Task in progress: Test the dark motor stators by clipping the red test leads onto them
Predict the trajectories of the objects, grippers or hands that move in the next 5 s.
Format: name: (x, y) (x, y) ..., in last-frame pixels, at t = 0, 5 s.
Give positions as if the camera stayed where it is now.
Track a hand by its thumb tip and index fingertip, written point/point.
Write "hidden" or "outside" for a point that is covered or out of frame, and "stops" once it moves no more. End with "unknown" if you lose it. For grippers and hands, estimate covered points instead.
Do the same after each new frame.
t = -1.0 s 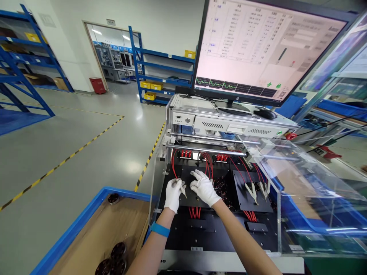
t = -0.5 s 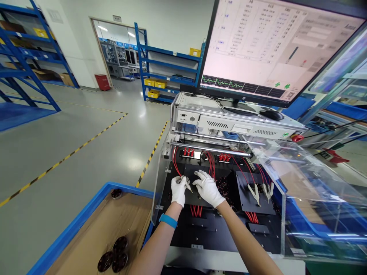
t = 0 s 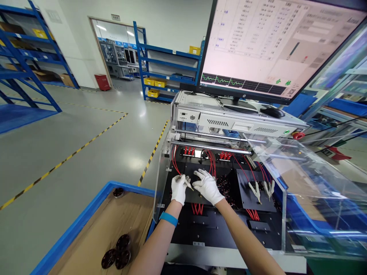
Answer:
right hand: (195, 186)/(193, 186) (283, 196)/(233, 173)

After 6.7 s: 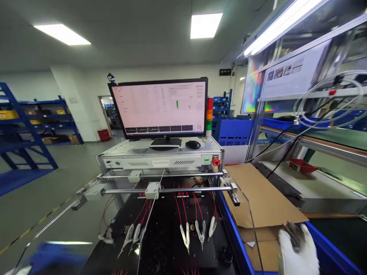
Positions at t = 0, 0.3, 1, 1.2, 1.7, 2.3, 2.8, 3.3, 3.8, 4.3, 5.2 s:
white test clip on red lead: (186, 237) (180, 234) (175, 232) (169, 246) (167, 265) stops
white test clip on red lead: (201, 233) (201, 233) (201, 233) (203, 241) hidden hidden hidden hidden hidden hidden (192, 225)
dark motor stator: (193, 228) (193, 228) (193, 228) (193, 228) (193, 228) (194, 231) (224, 256) (224, 256) hidden hidden hidden
dark motor stator: hidden hidden hidden hidden hidden outside (193, 228) (193, 229) (191, 230) (194, 228) (194, 229)
right hand: (276, 235)/(294, 231) (215, 221)/(229, 219) (201, 214)/(212, 200) (197, 218)/(207, 201) (196, 223)/(205, 207) (194, 225)/(194, 224) outside unknown

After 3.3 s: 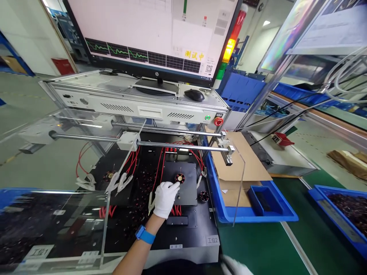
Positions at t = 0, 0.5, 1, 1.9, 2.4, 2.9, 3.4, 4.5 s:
white test clip on red lead: hidden hidden hidden (186, 179) (189, 177) (187, 169) stops
left hand: (177, 188)/(179, 185) (168, 192)/(174, 184) (185, 193)/(185, 192) (185, 190)/(187, 191) (185, 190)/(188, 190) (185, 188)/(187, 188) stops

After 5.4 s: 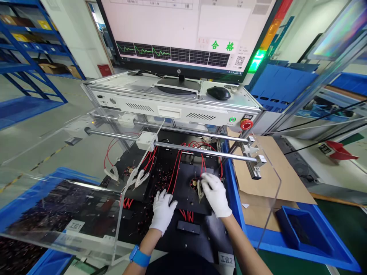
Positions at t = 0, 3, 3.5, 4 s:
white test clip on red lead: (112, 174) (107, 169) (100, 176) (100, 176)
white test clip on red lead: (131, 179) (140, 171) (135, 182) hidden
white test clip on red lead: (167, 198) (185, 190) stops
left hand: (173, 202)/(171, 197) (105, 170)/(103, 158) (91, 218)/(101, 202) (96, 208)/(105, 193)
right hand: (206, 182)/(205, 174) (130, 168)/(151, 164) (130, 167)/(148, 162) unknown

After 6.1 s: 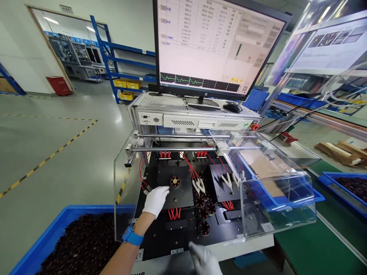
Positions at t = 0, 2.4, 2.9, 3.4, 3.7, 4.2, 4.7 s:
white test clip on red lead: (196, 186) hidden (182, 178) (182, 178) (182, 178) (182, 178) hidden
white test clip on red lead: (201, 186) hidden (191, 185) (193, 184) (193, 184) (193, 182) hidden
left hand: (167, 191)/(169, 188) (181, 188)/(183, 189) (180, 188)/(182, 187) (180, 188)/(182, 187) (180, 188)/(182, 187) (176, 192)/(180, 187) (153, 185)/(153, 184)

